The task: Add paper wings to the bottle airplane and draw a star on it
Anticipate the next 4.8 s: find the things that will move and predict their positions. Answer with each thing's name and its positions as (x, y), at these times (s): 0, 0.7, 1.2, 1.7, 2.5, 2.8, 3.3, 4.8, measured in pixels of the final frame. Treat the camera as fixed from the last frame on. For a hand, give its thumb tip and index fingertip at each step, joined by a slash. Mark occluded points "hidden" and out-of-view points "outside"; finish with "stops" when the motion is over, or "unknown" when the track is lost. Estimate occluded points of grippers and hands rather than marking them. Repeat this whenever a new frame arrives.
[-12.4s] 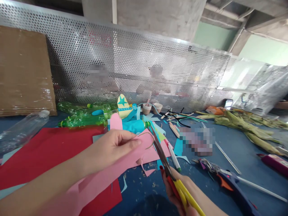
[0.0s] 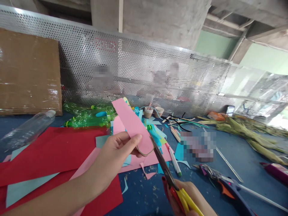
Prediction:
scissors with yellow and red handles: (169, 178) (169, 178) (173, 164) (164, 179) (170, 182) stops
pink paper strip with rounded end: (133, 126) (134, 127) (140, 132) (148, 153) (155, 182) (163, 179) (164, 182) (166, 175)
left hand: (144, 134)/(145, 146) (149, 144)/(148, 155) (154, 148)/(152, 153) (149, 150)/(152, 158) (161, 161)/(163, 172) (167, 168)/(170, 170) (164, 171)/(171, 183) (165, 188)/(166, 194)
right hand: (182, 206)/(174, 206) (162, 188)/(160, 192) (164, 181)/(169, 182) (165, 178)/(159, 159) (157, 212)/(156, 212) (167, 172)/(169, 178) (166, 172)/(170, 178) (173, 163)/(172, 167)

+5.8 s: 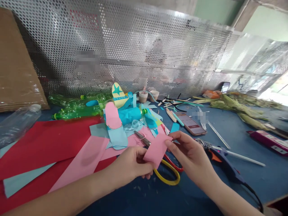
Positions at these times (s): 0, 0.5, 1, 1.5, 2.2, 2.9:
scissors with yellow and red handles: (160, 158) (160, 158) (160, 158) (160, 158) (156, 152) (164, 135)
pink paper strip with rounded end: (157, 150) (159, 147) (163, 146) (153, 129) (135, 129) (119, 112)
left hand: (157, 170)/(156, 169) (160, 166)/(156, 173) (161, 154)/(167, 170) (150, 142)/(154, 161) (141, 130)/(138, 130) (125, 110)/(118, 104)
right hand: (166, 141)/(167, 143) (168, 139)/(169, 142) (171, 135)/(172, 138) (157, 149)/(155, 145) (160, 155)/(168, 155) (167, 156)/(160, 150)

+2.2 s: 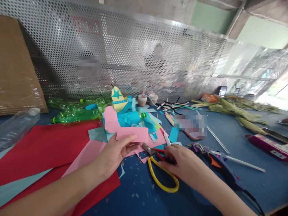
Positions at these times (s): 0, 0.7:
scissors with yellow and red handles: (155, 158) (162, 141)
pink paper strip with rounded end: (133, 134) (118, 117)
left hand: (139, 135)/(136, 135) (123, 116)/(117, 110)
right hand: (159, 161)/(167, 161) (165, 162)/(159, 155)

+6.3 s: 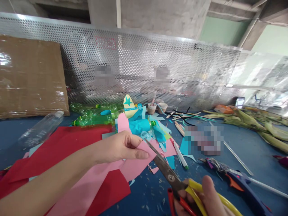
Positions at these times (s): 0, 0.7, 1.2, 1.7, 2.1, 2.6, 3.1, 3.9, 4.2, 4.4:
scissors with yellow and red handles: hidden hidden (174, 149) (175, 147) (186, 145) (182, 148) (188, 148) (183, 155) stops
pink paper strip with rounded end: (137, 163) (138, 178) (138, 186) (139, 181) (142, 180) (142, 179) (144, 176) (149, 182) (155, 162) (154, 159)
rectangular pink paper piece: hidden hidden (148, 196) (156, 182) (157, 178) (157, 175) (157, 172) (163, 160) (173, 153) (171, 153)

